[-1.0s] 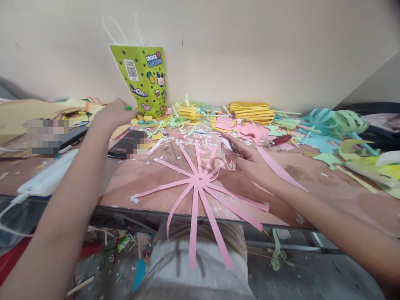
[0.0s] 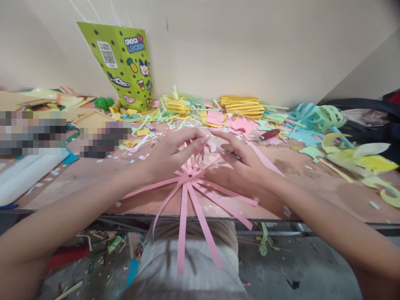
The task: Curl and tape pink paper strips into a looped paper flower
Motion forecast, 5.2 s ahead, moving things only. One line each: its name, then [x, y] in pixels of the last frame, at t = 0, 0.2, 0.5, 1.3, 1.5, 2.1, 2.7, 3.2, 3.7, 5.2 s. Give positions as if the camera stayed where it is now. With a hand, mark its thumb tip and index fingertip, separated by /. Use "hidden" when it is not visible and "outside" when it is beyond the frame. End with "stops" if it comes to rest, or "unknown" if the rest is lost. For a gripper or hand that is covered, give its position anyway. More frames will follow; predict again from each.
pink paper strip flower: [190, 175] [193, 187] stops
small dark scissors: [231, 153] [235, 150] [229, 153] [235, 150] [237, 147] [231, 133] [225, 150] [220, 152] [219, 152] [218, 155]
thin white tape roll: [214, 147] [218, 155] [217, 156] [219, 157] [220, 158] [213, 142] [213, 141] [215, 144] [213, 146] [211, 150]
left hand: [207, 140]/[204, 152] [209, 149]/[204, 159] [212, 153]/[205, 166] [218, 159]/[214, 166] [220, 164]/[217, 174] [213, 151]/[215, 158] [212, 151]/[215, 158] [213, 156]/[215, 165] [211, 157]/[214, 166] [212, 155]/[206, 170]
right hand: [220, 155]/[210, 132] [225, 149]/[225, 154] [225, 153]/[230, 156] [221, 148]/[235, 154] [222, 143]/[232, 153] [236, 125]/[236, 148] [221, 139]/[235, 157] [217, 143]/[232, 161] [217, 143]/[227, 163] [215, 146]/[219, 164]

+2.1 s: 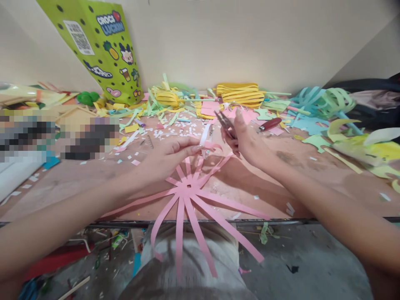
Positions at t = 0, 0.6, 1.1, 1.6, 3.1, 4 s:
small dark scissors: [226, 125] [219, 145] [214, 147] [213, 147] [212, 150] [248, 111]
thin white tape roll: [205, 136] [205, 135] [207, 139] [206, 141] [204, 145] [205, 137]
left hand: [205, 147]/[209, 154] [204, 147]/[209, 155] [205, 152]/[208, 162] [204, 154]/[207, 163] [205, 151]/[199, 168] [199, 155]/[202, 160]
right hand: [230, 115]/[232, 142] [214, 132]/[232, 152] [209, 137]/[228, 157] [209, 137]/[222, 159] [207, 140]/[214, 160] [256, 89]/[228, 125]

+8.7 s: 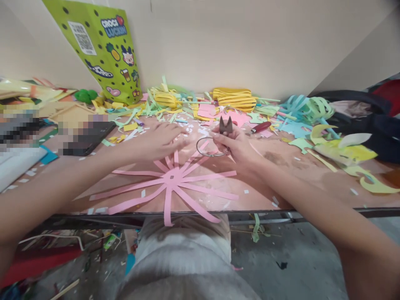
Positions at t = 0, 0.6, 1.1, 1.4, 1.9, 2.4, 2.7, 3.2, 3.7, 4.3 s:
small dark scissors: [226, 129] [215, 137] [214, 138] [213, 138] [215, 143] [225, 130] [243, 119] [221, 143] [220, 143] [217, 151]
thin white tape roll: [209, 147] [206, 151] [206, 151] [204, 151] [199, 149] [212, 145] [223, 131] [207, 149] [204, 153] [205, 153]
left hand: [182, 143]/[182, 143] [169, 141]/[169, 124] [159, 149]/[151, 138] [147, 145]/[138, 127] [192, 146]/[185, 147] [204, 104]/[196, 111] [208, 140]/[205, 139] [193, 139]/[190, 142] [193, 148]/[194, 158] [191, 156]/[199, 159]
right hand: [211, 134]/[215, 133] [205, 144]/[212, 142] [205, 146]/[207, 142] [205, 146]/[208, 143] [204, 149]/[203, 143] [213, 127]/[218, 134] [230, 111]/[235, 121] [206, 140]/[208, 142] [201, 144]/[205, 150] [198, 151]/[205, 156]

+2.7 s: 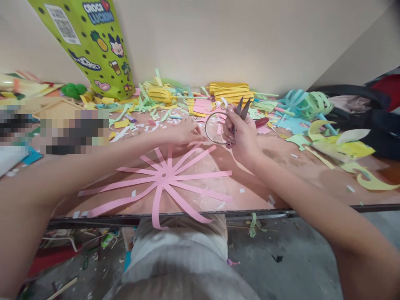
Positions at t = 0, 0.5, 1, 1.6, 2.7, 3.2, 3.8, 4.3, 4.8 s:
small dark scissors: [240, 114] [216, 140] [215, 140] [212, 148] [212, 149] [212, 149] [213, 147] [213, 147] [208, 155]
thin white tape roll: [218, 127] [201, 146] [199, 150] [199, 150] [199, 151] [200, 150] [200, 150] [200, 149] [195, 155]
left hand: [204, 137]/[201, 135] [187, 136]/[185, 139] [185, 146]/[188, 156] [183, 154]/[193, 157] [181, 155]/[190, 159] [181, 155]/[189, 159] [181, 154]/[188, 162] [182, 152]/[185, 162] [186, 153]/[184, 160]
right hand: [225, 105]/[231, 116] [200, 136]/[203, 139] [194, 142]/[200, 148] [191, 149]/[199, 154] [192, 148]/[198, 153] [192, 147]/[198, 153] [192, 147]/[199, 152] [192, 147]/[199, 152] [194, 160]/[191, 158]

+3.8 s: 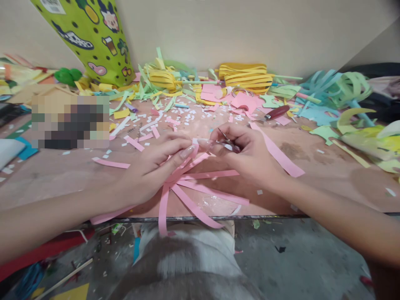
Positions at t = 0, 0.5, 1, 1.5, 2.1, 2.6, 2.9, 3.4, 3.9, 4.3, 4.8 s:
pink paper strip flower: [170, 178] [170, 177] [170, 178] [170, 176] [169, 175] [171, 174] [167, 167] [167, 170] stops
small dark scissors: [229, 143] [229, 143] [221, 152] [224, 151] [223, 152] [280, 114] [227, 112] [215, 143] [213, 147] stops
thin white tape roll: [214, 146] [213, 145] [206, 152] [202, 151] [201, 153] [211, 138] [197, 120] [201, 130] [201, 135] stops
left hand: [190, 152]/[197, 160] [191, 149]/[194, 161] [196, 150]/[192, 157] [192, 153]/[187, 162] [195, 158]/[198, 166] [196, 152]/[200, 158] [192, 136]/[196, 141] [192, 145]/[198, 150] [194, 154]/[203, 159] stops
right hand: [203, 143]/[212, 149] [204, 143]/[211, 148] [204, 157]/[201, 155] [214, 155]/[195, 145] [210, 155]/[194, 140] [250, 100]/[225, 93] [217, 125]/[216, 124] [209, 133]/[208, 152] [205, 144]/[204, 152] [203, 145]/[211, 154] [203, 146]/[215, 154]

